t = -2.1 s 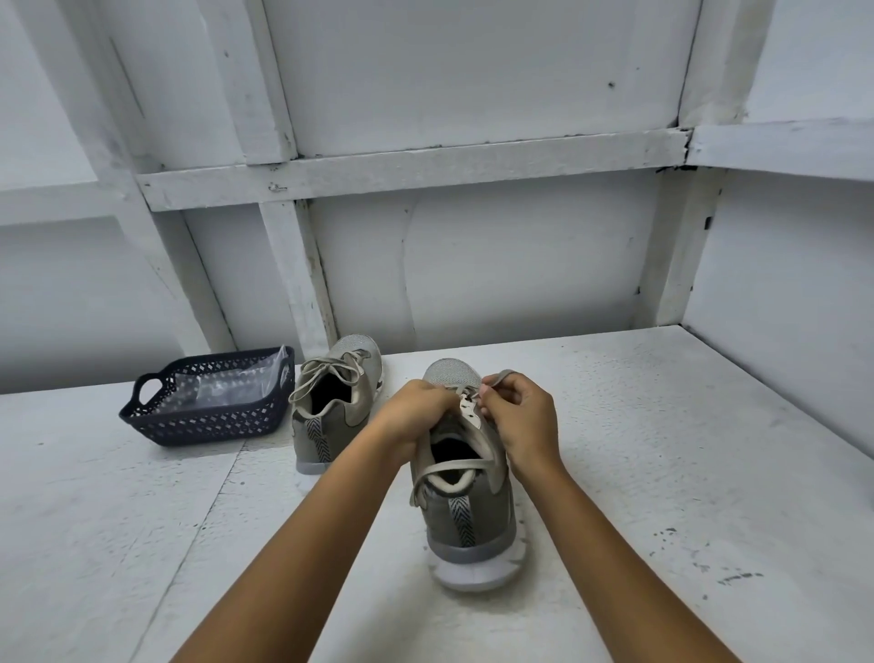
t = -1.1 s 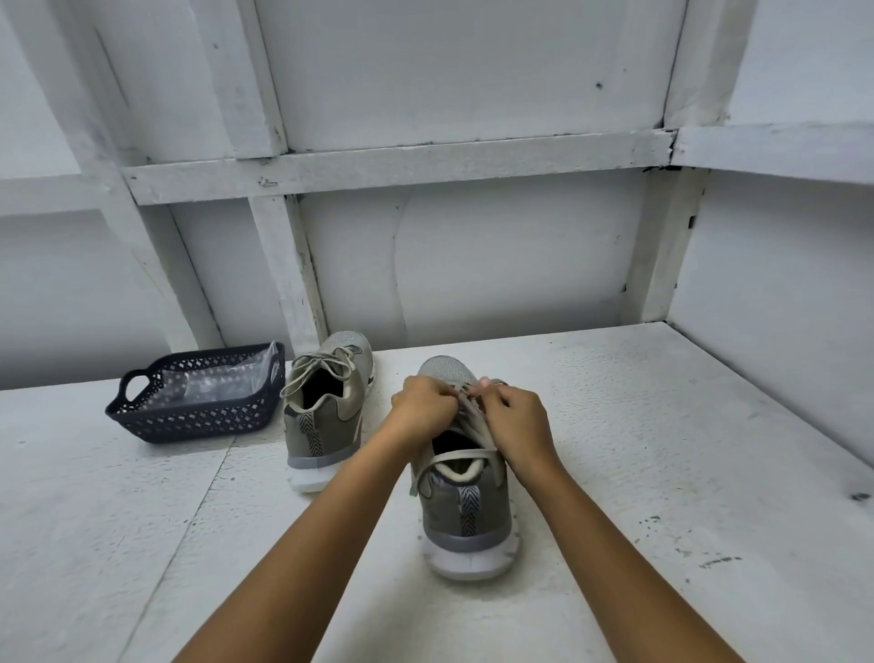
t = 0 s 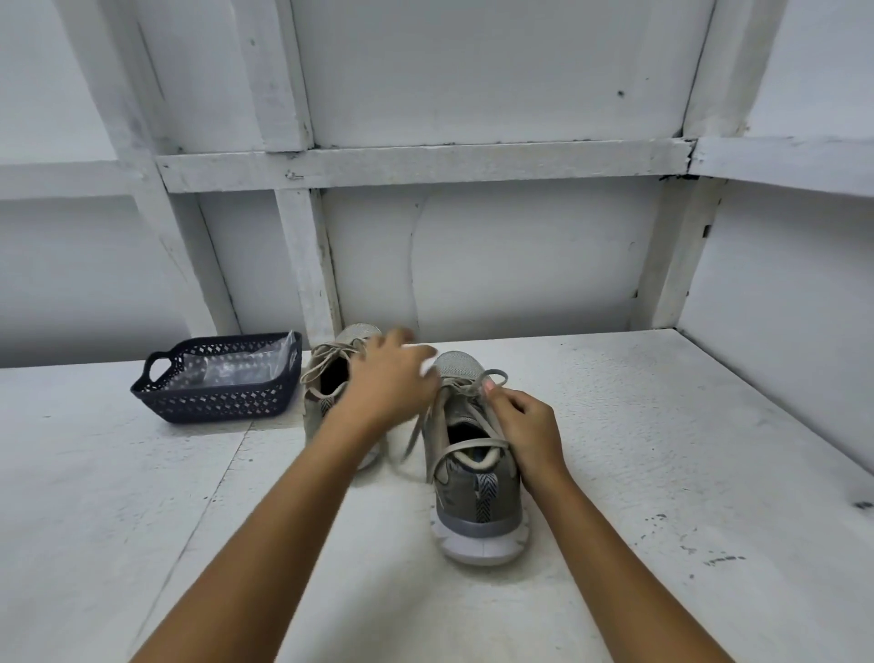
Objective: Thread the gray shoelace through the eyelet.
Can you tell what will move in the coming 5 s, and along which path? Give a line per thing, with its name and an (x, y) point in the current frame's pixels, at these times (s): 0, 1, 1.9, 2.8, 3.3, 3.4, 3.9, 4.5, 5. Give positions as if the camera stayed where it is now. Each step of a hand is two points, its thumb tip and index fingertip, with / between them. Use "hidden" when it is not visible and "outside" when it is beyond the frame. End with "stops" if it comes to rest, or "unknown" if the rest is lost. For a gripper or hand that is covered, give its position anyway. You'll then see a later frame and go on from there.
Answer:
gray shoelace: (451, 385) (450, 381) (441, 372) (438, 369) (413, 375) (414, 371) (429, 374) (440, 376) (444, 376)
left hand: (437, 361)/(436, 346) (435, 372)/(447, 389) (376, 311)/(383, 326) (407, 374)/(429, 382) (408, 393)/(424, 392) (408, 393)/(421, 392) (424, 380)/(431, 380) (432, 382)/(444, 380) (438, 379)/(449, 377)
right hand: (487, 380)/(480, 411) (484, 393)/(449, 381) (492, 387)/(462, 411) (432, 295)/(426, 317) (434, 371)/(464, 394) (438, 375)/(459, 408) (462, 392)/(467, 413) stops

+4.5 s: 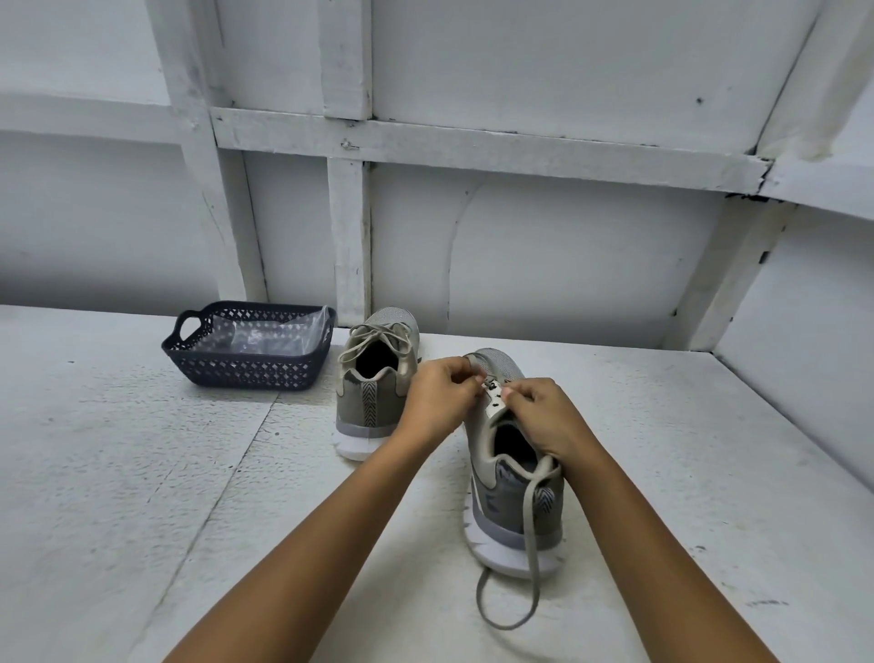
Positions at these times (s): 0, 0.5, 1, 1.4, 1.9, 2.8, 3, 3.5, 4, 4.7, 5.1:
gray shoelace: (483, 373) (487, 374) (485, 376) (491, 380) (532, 395) (540, 430) (542, 427) (574, 353) (544, 344) (543, 401) (532, 396)
left hand: (474, 378)/(487, 378) (480, 376)/(491, 375) (486, 381)/(486, 398) (495, 379)/(496, 407) (492, 377)/(503, 397) (485, 379)/(512, 390) (489, 381)/(506, 390) (575, 372)/(584, 374) (541, 305)/(545, 313) (539, 388)/(528, 412) (528, 401)/(532, 410)
right hand: (501, 388)/(498, 408) (505, 388)/(506, 411) (505, 394)/(487, 405) (512, 378)/(501, 385) (589, 324)/(581, 344) (569, 427)/(564, 450) (568, 402)/(563, 429) (579, 277)/(568, 281) (545, 361)/(524, 369) (553, 388)/(554, 382) (538, 389)/(545, 389)

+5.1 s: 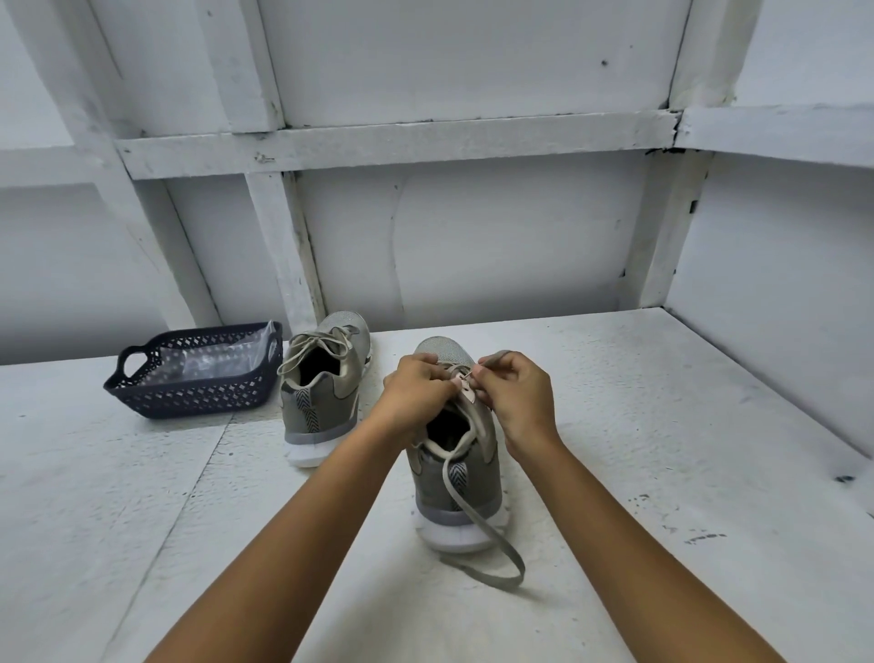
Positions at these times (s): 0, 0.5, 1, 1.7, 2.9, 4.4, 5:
gray shoelace: (468, 377) (467, 376) (466, 378) (428, 378) (437, 384) (425, 364) (418, 377)
left hand: (465, 383)/(470, 391) (454, 377)/(464, 389) (449, 382)/(456, 385) (304, 321)/(307, 330) (429, 359)/(424, 394) (391, 327)/(413, 339) (371, 351)/(379, 347)
right hand: (474, 370)/(477, 369) (472, 375)/(472, 380) (475, 379)/(463, 382) (470, 373)/(466, 378) (464, 390)/(433, 387) (403, 257)/(391, 282) (418, 322)/(439, 350)

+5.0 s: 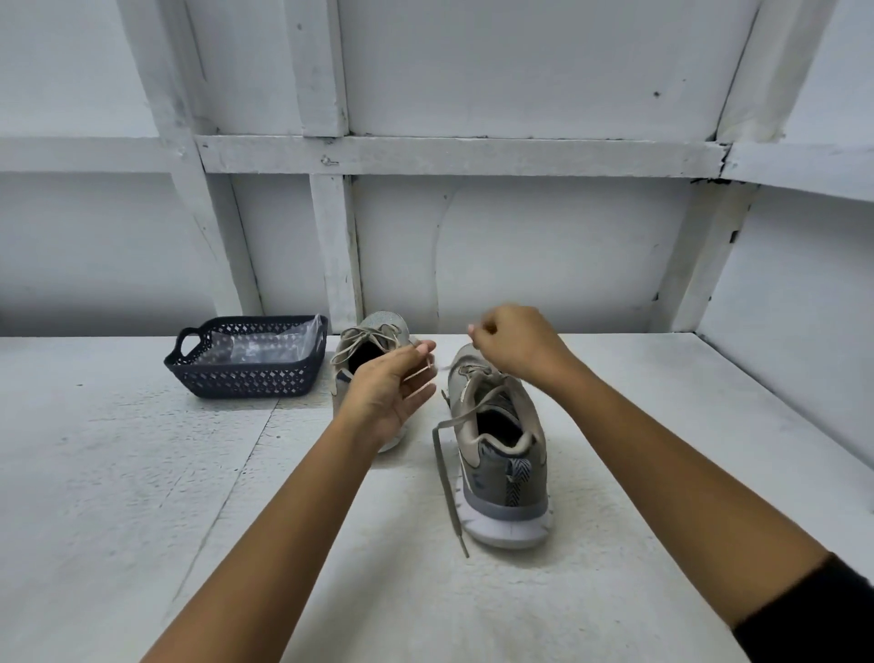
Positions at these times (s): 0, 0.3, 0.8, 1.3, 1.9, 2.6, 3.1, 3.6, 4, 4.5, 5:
gray shoelace: (470, 377) (459, 369) (469, 374) (476, 375) (475, 371) (494, 390) (494, 393) (507, 368) (521, 341) (505, 355) (521, 382)
left hand: (427, 349)/(436, 345) (448, 370)/(452, 363) (463, 370)/(470, 366) (471, 370)/(478, 362) (471, 378)/(480, 383) (465, 379)/(482, 373) (466, 376)/(486, 372) (470, 374)/(469, 372) (527, 362)/(540, 377) (504, 321)/(514, 328) (523, 385)/(518, 401)
right hand: (472, 325)/(490, 353) (466, 367)/(487, 386) (484, 377)/(490, 401) (488, 374)/(497, 399) (485, 378)/(480, 392) (501, 380)/(499, 382) (506, 392)/(503, 401) (526, 320)/(532, 343) (517, 286)/(516, 286) (511, 370)/(495, 370) (533, 371)/(521, 363)

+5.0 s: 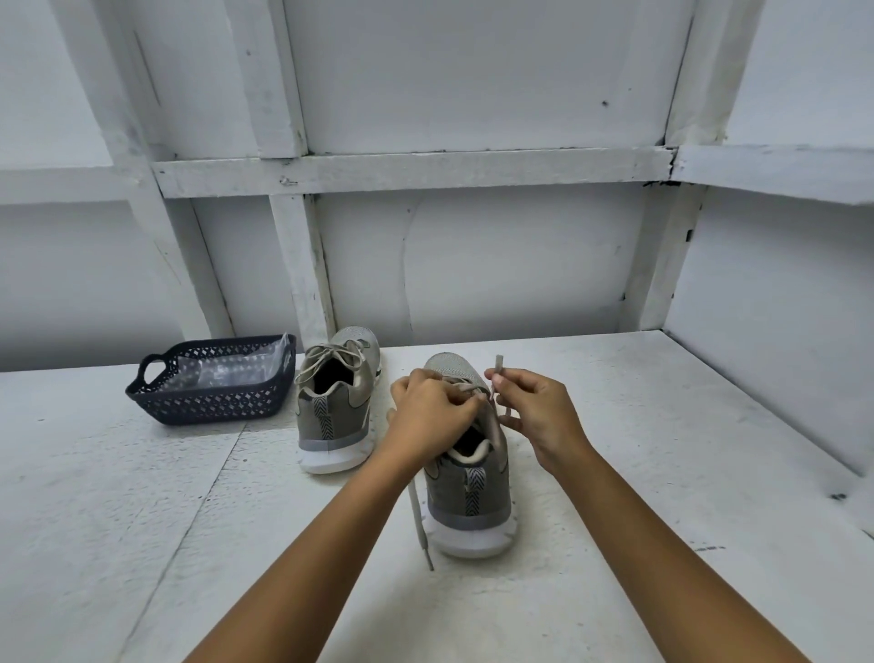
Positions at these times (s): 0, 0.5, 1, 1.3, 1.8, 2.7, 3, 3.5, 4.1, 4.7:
gray shoelace: (482, 390) (480, 394) (476, 392) (479, 394) (455, 389) (445, 415) (432, 397) (404, 372) (424, 392) (428, 399)
left hand: (485, 393)/(482, 408) (486, 409)/(480, 418) (477, 401)/(487, 413) (475, 400)/(482, 405) (434, 372)/(439, 381) (412, 458)/(424, 447) (403, 394)/(405, 410) (392, 352)/(397, 380) (368, 384)/(381, 378) (419, 396)/(421, 390)
right hand: (493, 378)/(481, 371) (496, 393)/(492, 391) (492, 392)/(490, 399) (491, 392)/(487, 406) (484, 395)/(477, 405) (485, 398)/(482, 395) (481, 390)/(488, 384) (410, 344)/(409, 354) (423, 354)/(424, 373) (434, 400)/(438, 417)

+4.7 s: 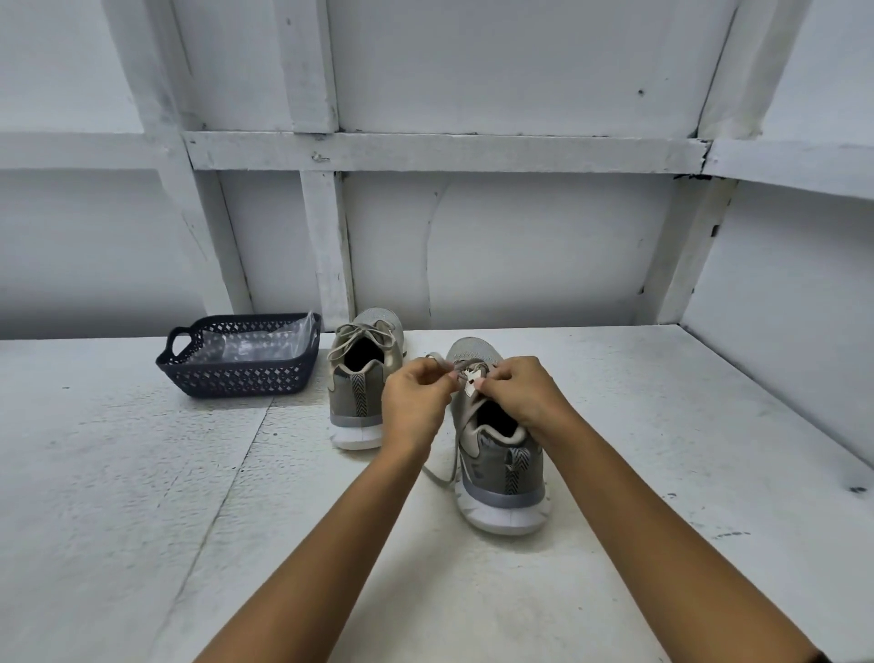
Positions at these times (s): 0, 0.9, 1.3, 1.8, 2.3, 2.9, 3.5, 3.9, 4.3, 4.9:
gray shoelace: (464, 380) (475, 374) (473, 376) (488, 372) (504, 403) (492, 386) stops
left hand: (454, 377)/(458, 371) (472, 377)/(476, 386) (470, 390)/(476, 391) (463, 387)/(437, 356) (465, 384)/(458, 367) (464, 375)/(467, 379) (472, 368)/(477, 370) (464, 353)/(471, 364) (471, 369)/(476, 371) (461, 362)/(470, 368)
right hand: (466, 382)/(472, 399) (484, 394)/(476, 403) (478, 393)/(472, 397) (549, 335)/(538, 340) (545, 406)/(536, 417) (518, 374)/(513, 379) (505, 371)/(504, 379) (501, 355)/(501, 362) (496, 368)/(494, 374) (499, 356)/(494, 368)

